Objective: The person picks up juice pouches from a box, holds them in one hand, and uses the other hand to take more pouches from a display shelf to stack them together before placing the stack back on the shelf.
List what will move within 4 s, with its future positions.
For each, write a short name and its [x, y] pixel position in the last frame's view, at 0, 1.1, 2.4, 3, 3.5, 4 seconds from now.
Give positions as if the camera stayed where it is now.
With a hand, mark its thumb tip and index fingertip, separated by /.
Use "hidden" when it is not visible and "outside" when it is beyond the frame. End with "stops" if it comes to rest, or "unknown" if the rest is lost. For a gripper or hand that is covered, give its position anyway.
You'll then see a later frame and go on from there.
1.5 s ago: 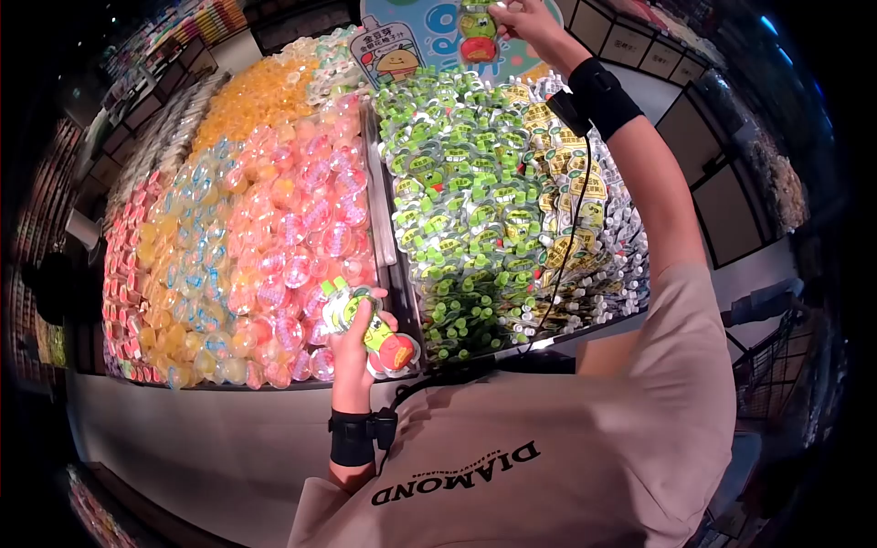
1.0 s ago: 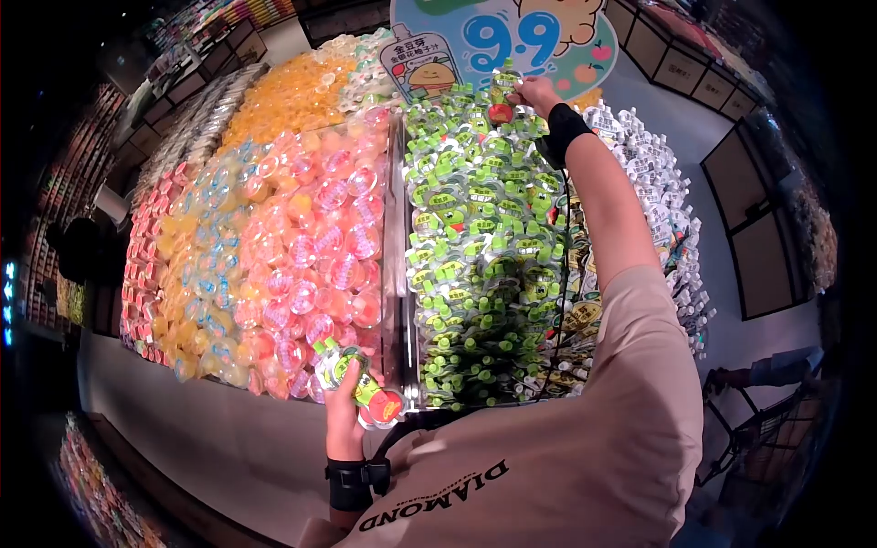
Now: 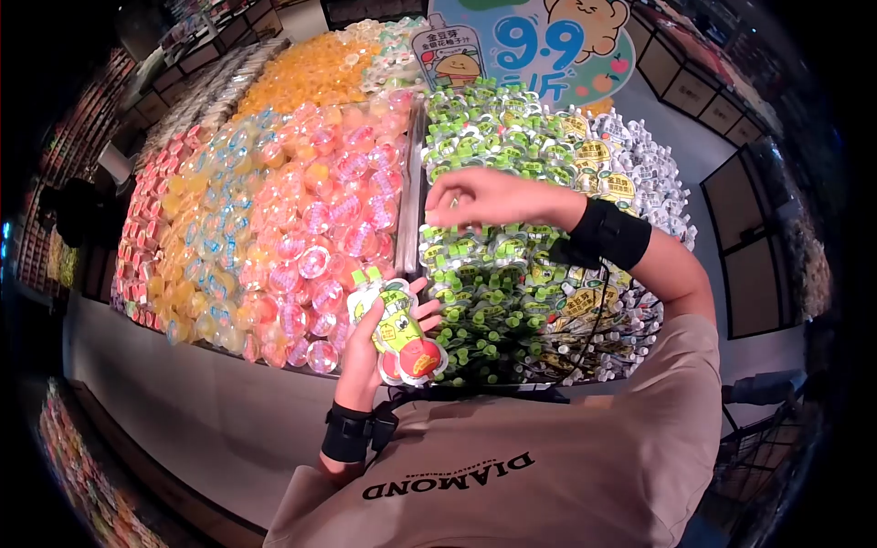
green juice pouch: [404, 333] [473, 97] [473, 99] hidden hidden hidden
green juice pouch: [375, 329] [338, 354] [359, 353] [385, 302] [483, 56] [484, 104]
left hand: [380, 294]/[396, 268] [316, 325]/[323, 312] [338, 320]/[354, 314] [353, 263]/[390, 247] [315, 300]/[345, 280] [315, 316]/[340, 307]
right hand: [433, 215]/[437, 217] [474, 80]/[480, 73] [491, 93]/[484, 84] [385, 295]/[378, 279] [489, 41]/[499, 39] [488, 100]/[491, 90]

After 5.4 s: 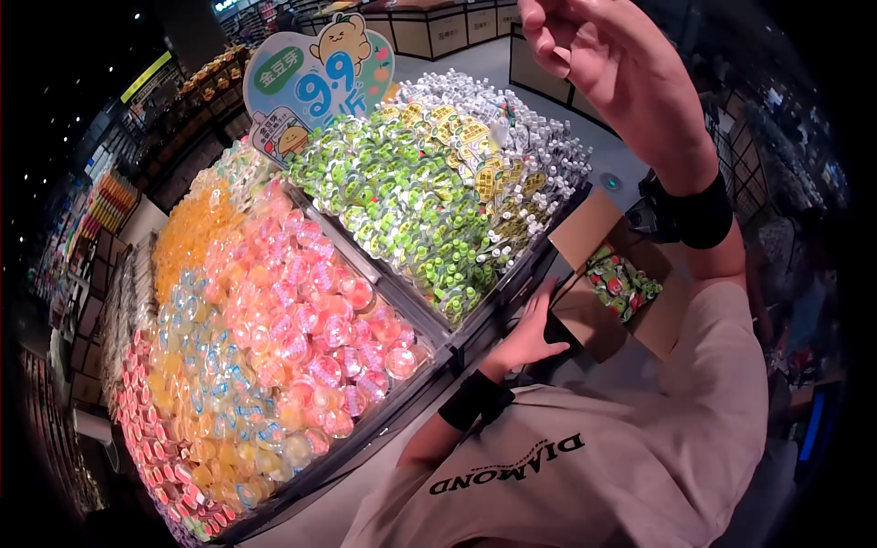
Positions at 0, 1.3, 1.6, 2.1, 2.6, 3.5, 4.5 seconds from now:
green juice pouch: hidden hidden hidden [657, 274] [599, 308] [562, 309] [560, 326]
left hand: [569, 338]/[556, 275] [576, 338]/[579, 336] [573, 328]/[578, 329] [596, 295]/[592, 284] [601, 320]/[597, 309] [557, 296]/[569, 295] [567, 324]/[570, 305]
right hand: outside [642, 291]/[645, 273] [646, 295]/[646, 285] [673, 258]/[665, 247] [629, 284]/[622, 268] [668, 250]/[667, 248] [630, 269]/[635, 267]

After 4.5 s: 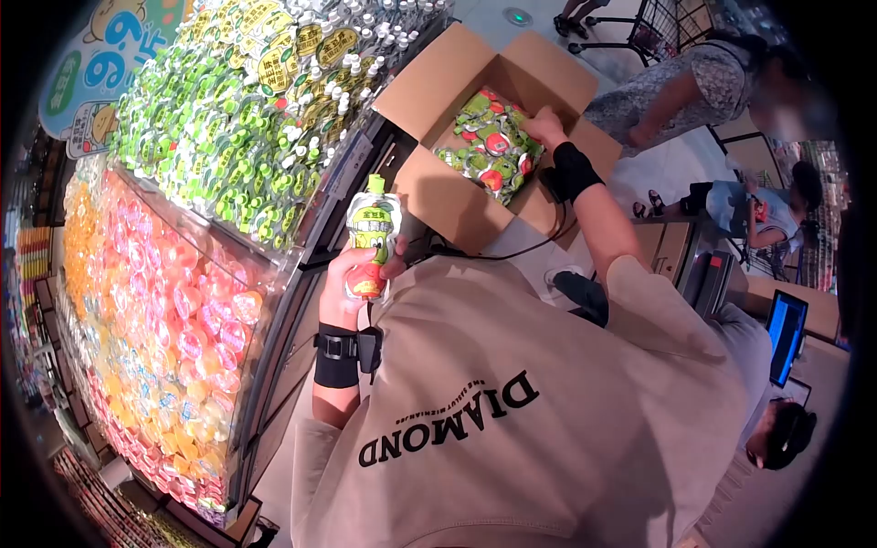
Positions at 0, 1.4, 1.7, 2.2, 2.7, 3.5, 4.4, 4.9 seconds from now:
green juice pouch: hidden hidden hidden [456, 148] [333, 232] [312, 264] [244, 327] [226, 348]
green juice pouch: hidden hidden hidden hidden hidden [505, 174] [452, 100] [134, 109]
left hand: [370, 249]/[392, 206] [357, 272]/[378, 222] [337, 270]/[356, 215] [338, 254]/[347, 212] [307, 269]/[320, 206] [292, 276]/[308, 230] [225, 344]/[253, 303] [212, 365]/[227, 327]
right hand: [520, 120]/[529, 116] [437, 157]/[441, 151] [534, 174]/[522, 160] [487, 132]/[489, 133] [375, 225]/[368, 235] [498, 159]/[512, 158] [466, 89]/[476, 76] [119, 99]/[123, 85]

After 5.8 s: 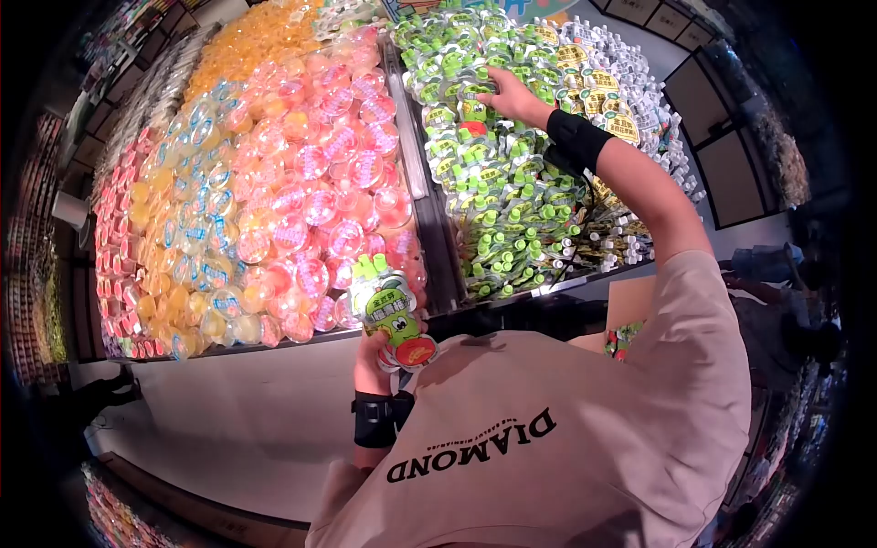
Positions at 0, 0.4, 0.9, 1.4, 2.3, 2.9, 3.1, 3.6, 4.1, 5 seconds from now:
green juice pouch: [397, 323] [392, 320] [390, 316] [392, 314] [445, 258] [482, 59] [502, 10] [481, 45] hidden hidden
green juice pouch: [473, 110] [496, 52] [494, 41] [494, 69] hidden hidden hidden hidden hidden hidden
green juice pouch: hidden hidden hidden hidden [417, 257] [397, 246] [402, 244] [410, 246] [431, 242] [537, 69]
left hand: [380, 334]/[400, 300] [374, 326]/[396, 298] [373, 327]/[387, 295] [374, 320]/[392, 293] [437, 257]/[437, 227] [408, 251]/[403, 234] [411, 255]/[407, 237] [421, 256]/[415, 235] [419, 243]/[441, 222] [408, 257]/[438, 243]
right hand: [476, 91]/[479, 70] [503, 36]/[510, 22] [497, 22]/[498, 17] [500, 68]/[507, 60] [430, 237]/[449, 215] [477, 37]/[485, 34] outside [468, 49]/[486, 44] [463, 82]/[465, 86] [548, 44]/[545, 42]

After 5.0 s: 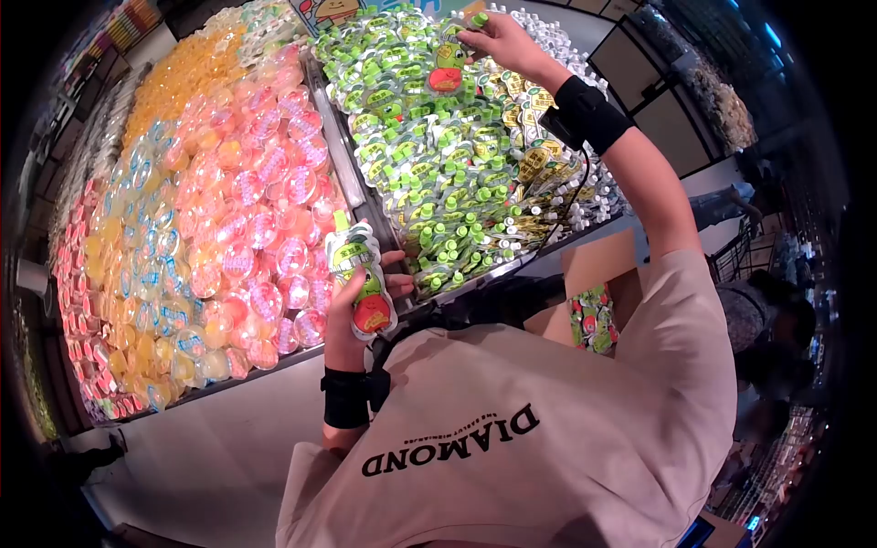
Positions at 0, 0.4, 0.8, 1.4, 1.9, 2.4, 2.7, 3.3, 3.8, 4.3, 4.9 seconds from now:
green juice pouch: hidden hidden hidden hidden hidden hidden [372, 245] [412, 220] [464, 16] [435, 37] hidden
green juice pouch: [451, 58] [414, 97] [412, 123] hidden hidden hidden hidden hidden hidden hidden hidden
green juice pouch: [362, 279] [348, 291] [358, 287] [367, 272] [406, 252] [471, 34] [447, 59] hidden hidden hidden hidden
left hand: [350, 260]/[379, 243] [343, 272]/[372, 258] [353, 269]/[382, 256] [364, 249]/[388, 236] [406, 240]/[427, 229] [388, 240]/[401, 224] [383, 240]/[394, 226] [405, 193]/[435, 203] [394, 200]/[419, 203] [371, 230]/[386, 224] [409, 239]/[419, 234]
right hand: [459, 32]/[456, 30] [409, 72]/[413, 69] [399, 107]/[416, 99] [389, 148]/[401, 141] [415, 208]/[420, 198] [471, 10]/[472, 6] [441, 56]/[443, 54] [422, 143]/[413, 145] outside [429, 33]/[428, 27] outside

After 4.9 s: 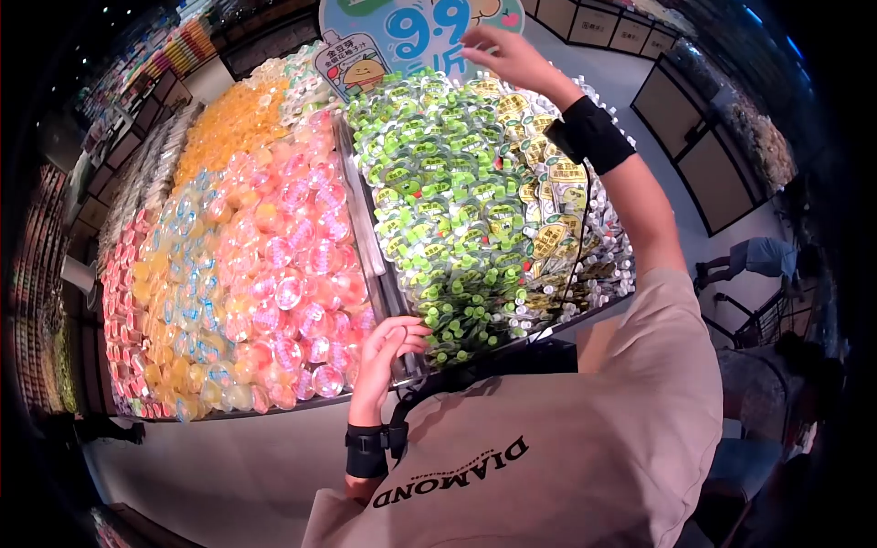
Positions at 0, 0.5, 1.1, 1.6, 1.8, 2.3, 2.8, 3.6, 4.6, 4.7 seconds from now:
bunch of green juice pouches: hidden hidden [608, 389] [608, 389] [608, 389] [600, 377] [595, 370] [654, 384] [443, 441] [426, 440]
left hand: [403, 324]/[417, 318] [524, 468]/[567, 423] [517, 460]/[509, 457] [548, 427]/[552, 419] [549, 431]/[552, 423] [548, 436]/[553, 425] [553, 440]/[559, 427] [552, 432]/[552, 430] [443, 459]/[465, 443] [427, 455]/[443, 440]

